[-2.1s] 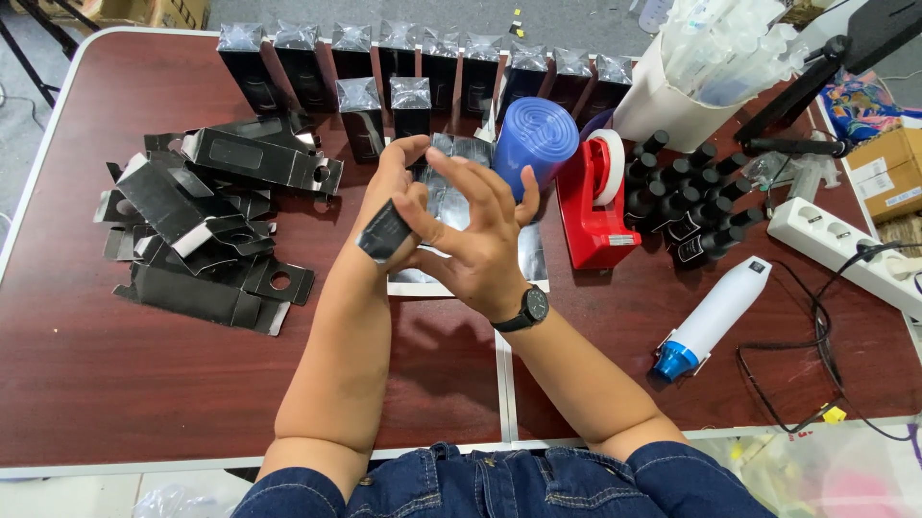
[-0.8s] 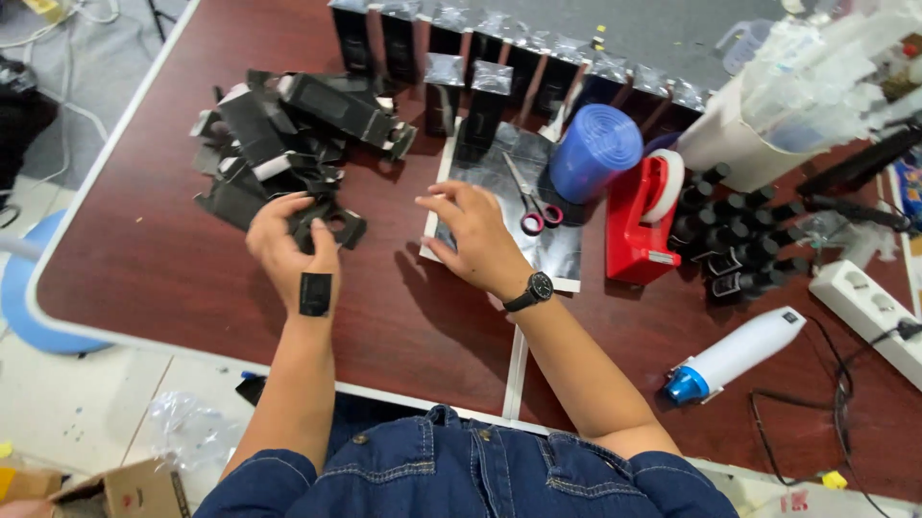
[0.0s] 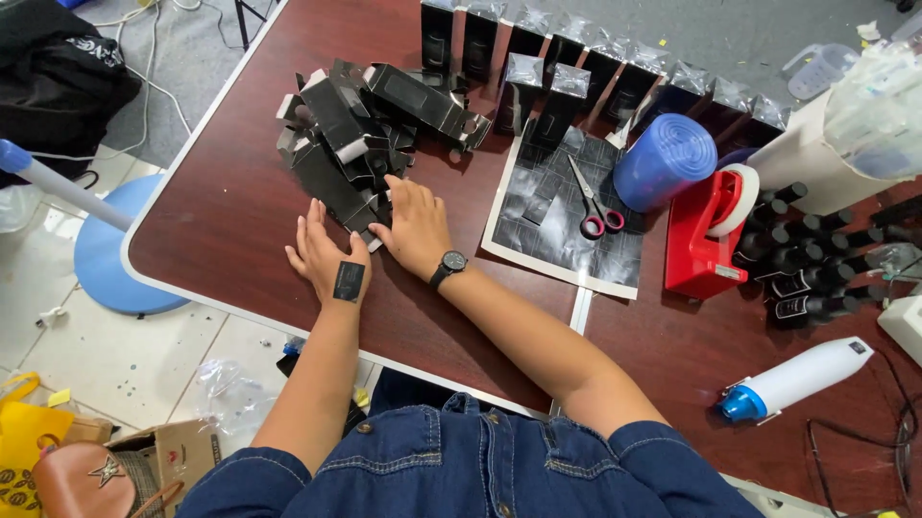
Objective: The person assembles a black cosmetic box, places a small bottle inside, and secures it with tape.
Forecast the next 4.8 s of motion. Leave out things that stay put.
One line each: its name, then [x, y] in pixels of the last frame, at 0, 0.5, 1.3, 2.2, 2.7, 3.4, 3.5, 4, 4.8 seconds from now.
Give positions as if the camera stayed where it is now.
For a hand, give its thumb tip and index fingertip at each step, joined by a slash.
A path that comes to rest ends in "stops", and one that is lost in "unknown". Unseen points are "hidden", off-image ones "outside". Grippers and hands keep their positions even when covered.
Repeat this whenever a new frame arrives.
black cardboard cosmetic box: [329, 184] [325, 196] [612, 180] [666, 138] [636, 191] [628, 137] [632, 138] [632, 152] [651, 142]
black label sticker: [347, 281] [297, 272] [504, 215] [552, 196] [520, 190] [548, 182] [544, 188] [535, 196] [552, 199]
left hand: [355, 240]/[314, 203] [323, 221]/[309, 217] [617, 180]/[604, 142] [657, 207]/[626, 139] [615, 213]/[612, 147] [654, 168]/[649, 74] [650, 175]/[648, 92] [640, 171]/[624, 145] [629, 189]/[636, 123]
right hand: [372, 227]/[388, 175] [395, 215]/[398, 187] [610, 172]/[635, 151] [708, 129]/[718, 97] [672, 174]/[722, 111] [652, 192]/[697, 118] [626, 227]/[671, 124] [629, 200]/[654, 152] [675, 162]/[723, 127]

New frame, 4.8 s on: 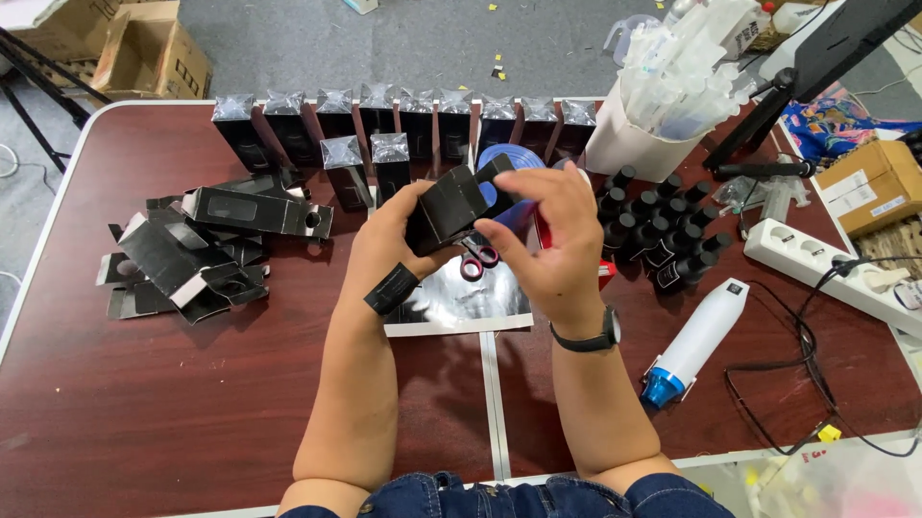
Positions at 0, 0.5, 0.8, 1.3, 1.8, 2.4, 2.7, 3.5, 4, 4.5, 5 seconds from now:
black cardboard cosmetic box: [451, 210] [464, 235] [474, 272] [461, 247] [452, 219] [473, 222] [493, 222] [494, 224] [489, 222] [497, 225] [498, 224]
black label sticker: [390, 289] [393, 296] [392, 299] [391, 296] [375, 296] [366, 305] [372, 303] [394, 307] [409, 304] [414, 302] [417, 307]
left hand: [460, 252]/[440, 189] [474, 262]/[461, 174] [489, 262]/[490, 190] [478, 268]/[454, 197] [468, 257]/[438, 192] [468, 271]/[451, 193] [472, 262]/[459, 186] [482, 251]/[486, 210] [480, 238]/[476, 183] [488, 240]/[490, 194] [489, 241]/[498, 206]
right hand: [471, 231]/[498, 185] [496, 204]/[500, 185] [510, 198]/[507, 192] [474, 227]/[484, 206] [471, 270]/[481, 211] [517, 249]/[524, 210] [546, 230]/[552, 213] [516, 210]/[526, 215] [514, 218]/[524, 223] [522, 231]/[527, 228] [503, 228]/[510, 231]

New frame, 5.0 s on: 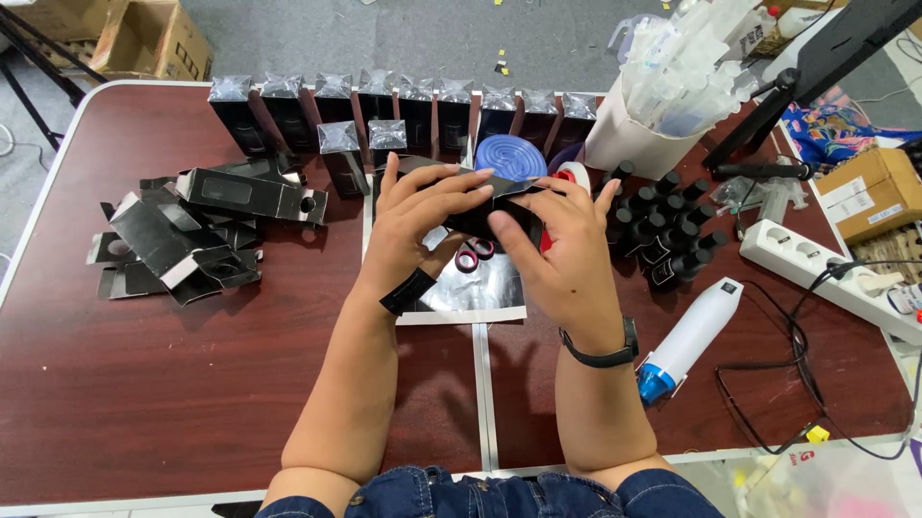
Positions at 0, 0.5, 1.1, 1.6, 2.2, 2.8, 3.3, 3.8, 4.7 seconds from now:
black cardboard cosmetic box: [490, 210] [490, 205] [480, 204] [453, 175] [406, 195] [431, 217] [439, 215] [438, 210] [439, 206]
black label sticker: [406, 292] [397, 290] [386, 293] [341, 270] [338, 273] [354, 284] [352, 288] [356, 286] [360, 289]
left hand: [481, 227]/[490, 192] [475, 224]/[477, 183] [483, 232]/[456, 154] [440, 222]/[389, 136] [424, 225]/[364, 166] [452, 255]/[437, 184] [453, 244]/[455, 200] [452, 238]/[452, 194] [452, 234]/[454, 207]
right hand: [494, 214]/[502, 217] [489, 223]/[496, 209] [533, 183]/[528, 194] [570, 160]/[553, 146] [510, 173]/[519, 149] [476, 219]/[483, 201] [489, 208]/[477, 181] [490, 219]/[474, 233] [471, 215]/[476, 225]

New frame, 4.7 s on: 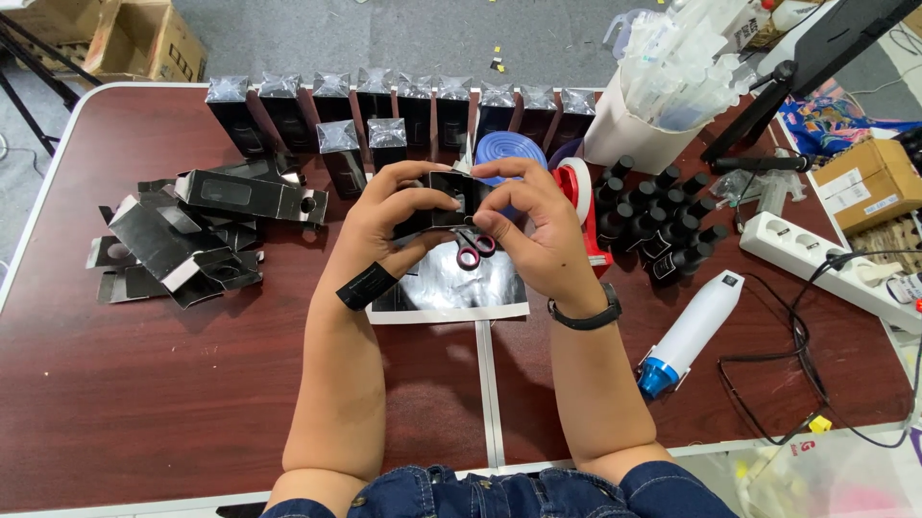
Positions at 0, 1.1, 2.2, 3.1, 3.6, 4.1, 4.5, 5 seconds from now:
black label sticker: [366, 286] [374, 286] [356, 286] [383, 286] [400, 288] [398, 290] [372, 287] [364, 285]
left hand: [457, 230]/[459, 203] [465, 234]/[465, 208] [459, 242]/[451, 203] [462, 220]/[464, 198] [476, 209]/[481, 200] [481, 218]/[479, 208] [465, 221]/[454, 182] [457, 225]/[418, 144]
right hand: [476, 210]/[481, 220] [478, 199]/[482, 200] [492, 199]/[462, 203] [497, 181]/[508, 178] [516, 168]/[504, 166] [512, 169]/[506, 178] [488, 194]/[494, 160] [471, 198]/[478, 166]

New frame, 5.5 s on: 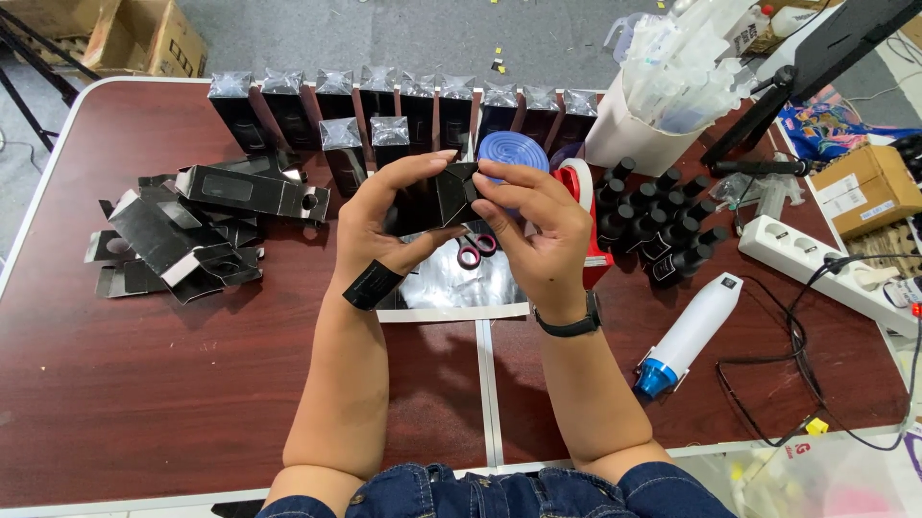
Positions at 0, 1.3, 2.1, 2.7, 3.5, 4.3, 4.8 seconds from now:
black cardboard cosmetic box: [436, 199] [427, 190] [415, 186] [418, 186] [420, 185] [416, 186] [470, 254]
black label sticker: [372, 285] [365, 286] [356, 281] [365, 279] [365, 279] [350, 282] [378, 352]
left hand: [466, 224]/[440, 159] [459, 215]/[414, 155] [444, 207]/[406, 155] [448, 208]/[406, 140] [448, 206]/[404, 142] [441, 212]/[391, 127] [459, 295]/[455, 232]
right hand: [478, 199]/[478, 179] [501, 260]/[580, 153] [446, 272]/[488, 152] [433, 287]/[500, 159] [443, 267]/[499, 145] [418, 259]/[489, 133] [484, 264]/[468, 213]

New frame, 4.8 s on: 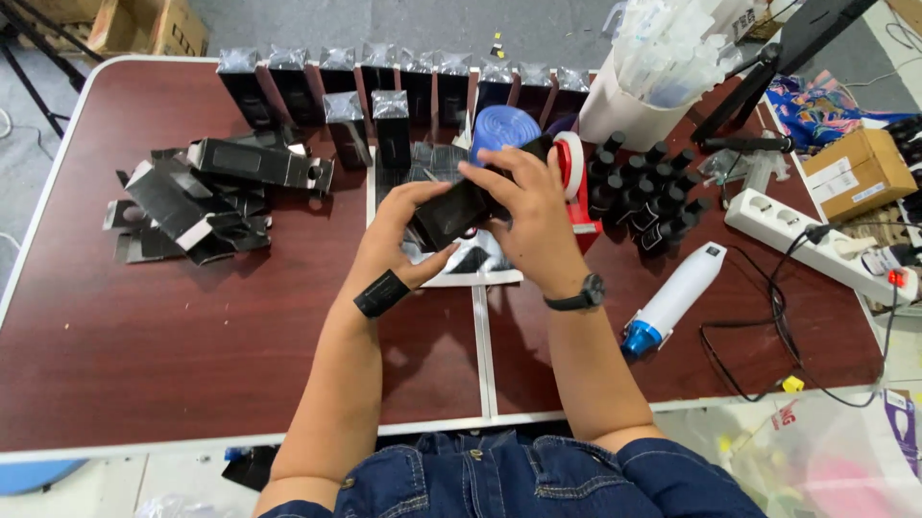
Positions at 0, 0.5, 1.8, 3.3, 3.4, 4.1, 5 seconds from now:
black cardboard cosmetic box: [464, 206] [478, 305] [424, 228] [426, 141] stops
small black bottle: [668, 230] [668, 230] [668, 231] [469, 158] stops
black label sticker: [380, 294] [411, 424] [395, 313] [410, 207] [413, 208] [434, 216] [424, 221]
left hand: [454, 243]/[449, 184] [480, 380]/[437, 330] [419, 258]/[397, 233] [451, 142]/[465, 134] [453, 139]/[467, 130] [464, 135]/[474, 134] [456, 142]/[465, 139]
right hand: [478, 220]/[462, 169] [477, 333]/[481, 302] [679, 223]/[689, 207] [485, 129]/[484, 88] [488, 129]/[485, 93] [492, 133]/[481, 103] [482, 132]/[470, 107]

